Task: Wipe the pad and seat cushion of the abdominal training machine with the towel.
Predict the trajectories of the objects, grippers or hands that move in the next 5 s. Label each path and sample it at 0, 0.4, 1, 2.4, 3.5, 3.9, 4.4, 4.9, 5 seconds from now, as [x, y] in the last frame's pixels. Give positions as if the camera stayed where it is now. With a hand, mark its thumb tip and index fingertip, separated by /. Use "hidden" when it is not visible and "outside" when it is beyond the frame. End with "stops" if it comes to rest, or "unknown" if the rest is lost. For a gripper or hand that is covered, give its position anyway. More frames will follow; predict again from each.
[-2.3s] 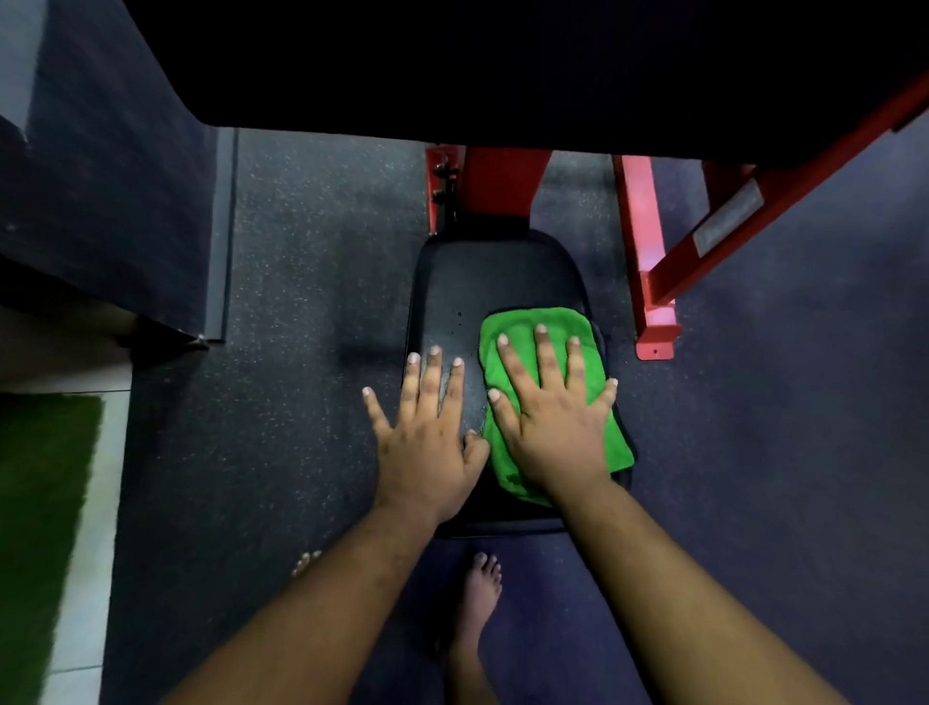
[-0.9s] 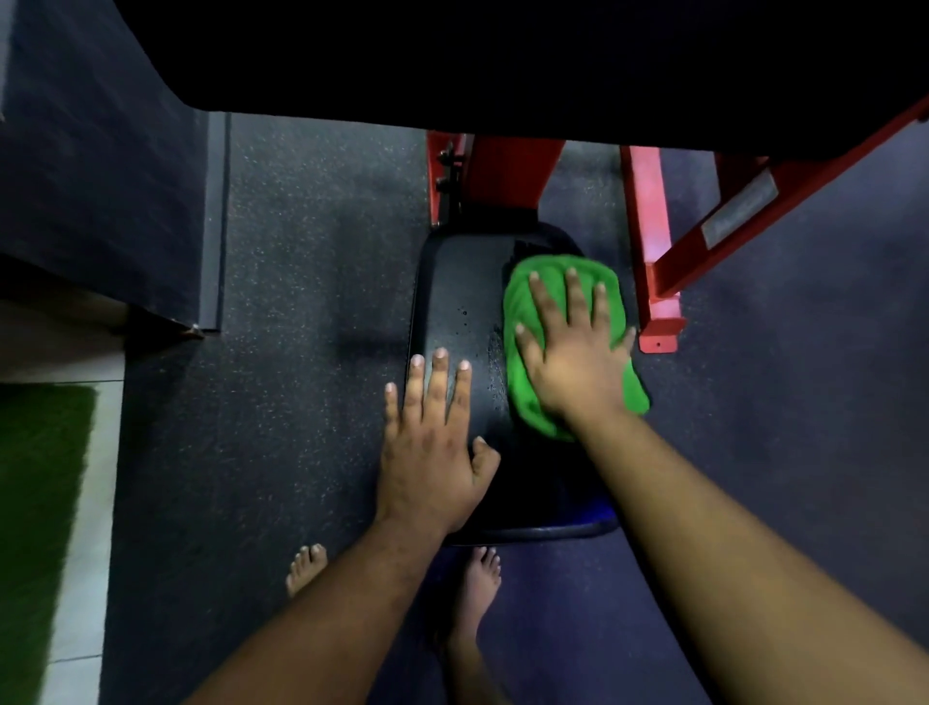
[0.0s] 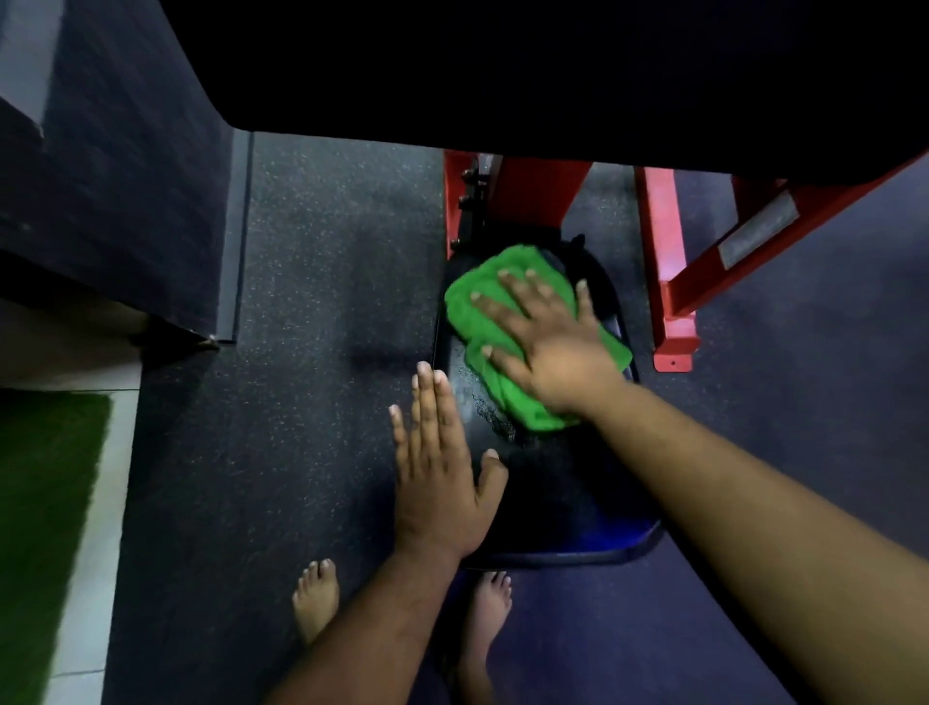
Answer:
green and dark gray towel: [528, 334] [487, 474] [587, 506] [609, 383] [493, 302] [473, 392] [532, 514] [586, 425] [573, 330]
left hand: [487, 456]/[433, 381] [419, 458]/[378, 401] [488, 454]/[457, 380] [532, 434]/[506, 357] [473, 505]/[405, 422] [425, 468]/[377, 395] [471, 455]/[436, 390] [501, 461]/[455, 400] [502, 464]/[456, 399]
right hand: [487, 344]/[481, 291] [445, 516]/[426, 459] [537, 529]/[540, 462] [579, 379]/[591, 328] [434, 303]/[442, 272] [423, 408]/[424, 362] [471, 510]/[495, 445] [531, 405]/[539, 353] [529, 302]/[541, 263]

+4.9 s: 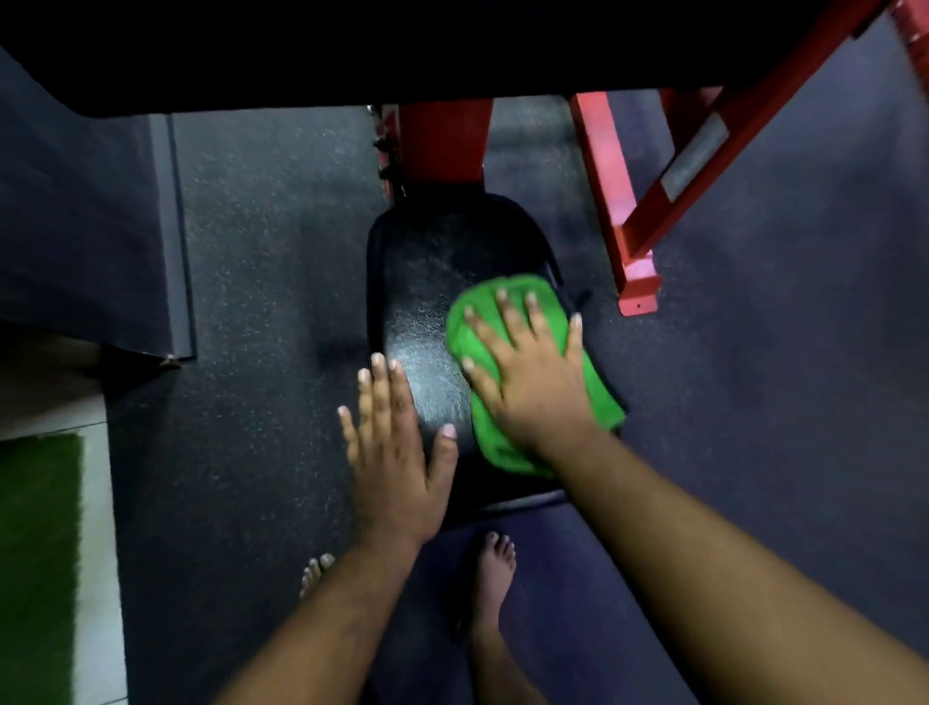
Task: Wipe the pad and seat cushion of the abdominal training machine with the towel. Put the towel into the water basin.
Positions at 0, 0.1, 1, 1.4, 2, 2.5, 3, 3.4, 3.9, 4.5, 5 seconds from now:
green and dark gray towel: [528, 372] [506, 281] [491, 369] [448, 256] [525, 539] hidden hidden hidden hidden hidden hidden
left hand: [443, 420]/[394, 369] [446, 423]/[394, 367] [429, 420]/[388, 365] [404, 418]/[368, 361] [367, 510]/[344, 437] unknown
right hand: [470, 361]/[473, 309] [455, 260]/[464, 218] [438, 377]/[442, 321] [394, 243]/[403, 203] [482, 567]/[456, 521] unknown

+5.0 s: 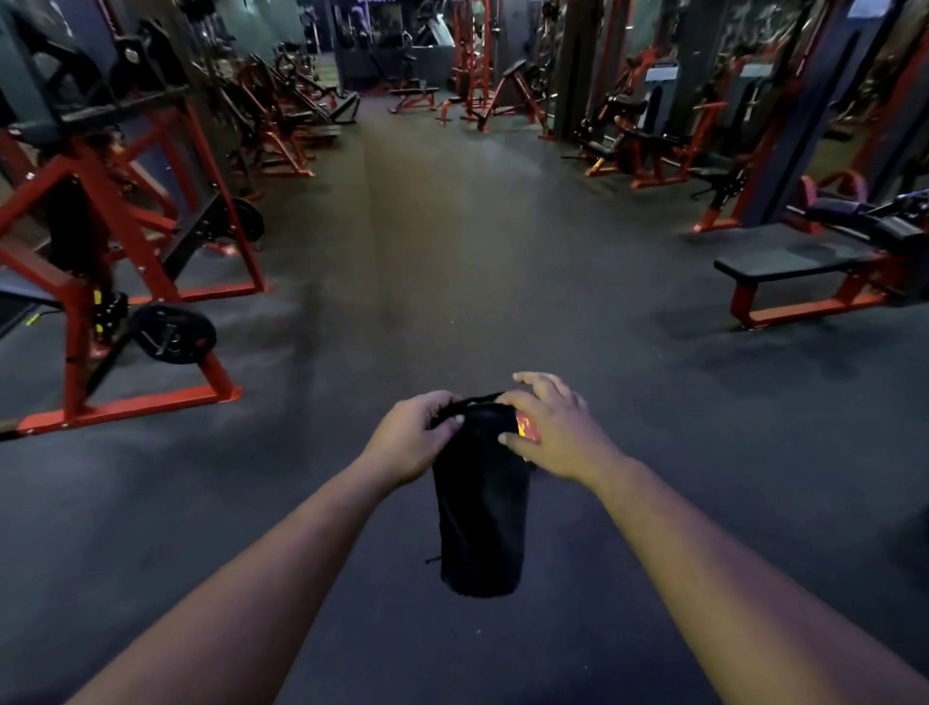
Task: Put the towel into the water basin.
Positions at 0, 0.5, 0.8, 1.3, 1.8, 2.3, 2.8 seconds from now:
green and dark gray towel: [480, 494] [478, 325] [502, 265] [538, 273] [533, 272] [521, 339] [509, 404]
left hand: [458, 417]/[467, 412] [466, 305]/[471, 293] [488, 271]/[491, 280] [524, 261]/[510, 251] [522, 259]/[521, 254] [511, 340]/[509, 340] [498, 417]/[502, 410]
right hand: [503, 438]/[498, 402] [493, 268]/[503, 249] [525, 205]/[527, 216] [558, 255]/[568, 253] [552, 266]/[549, 261] [536, 334]/[533, 334] [528, 409]/[523, 408]

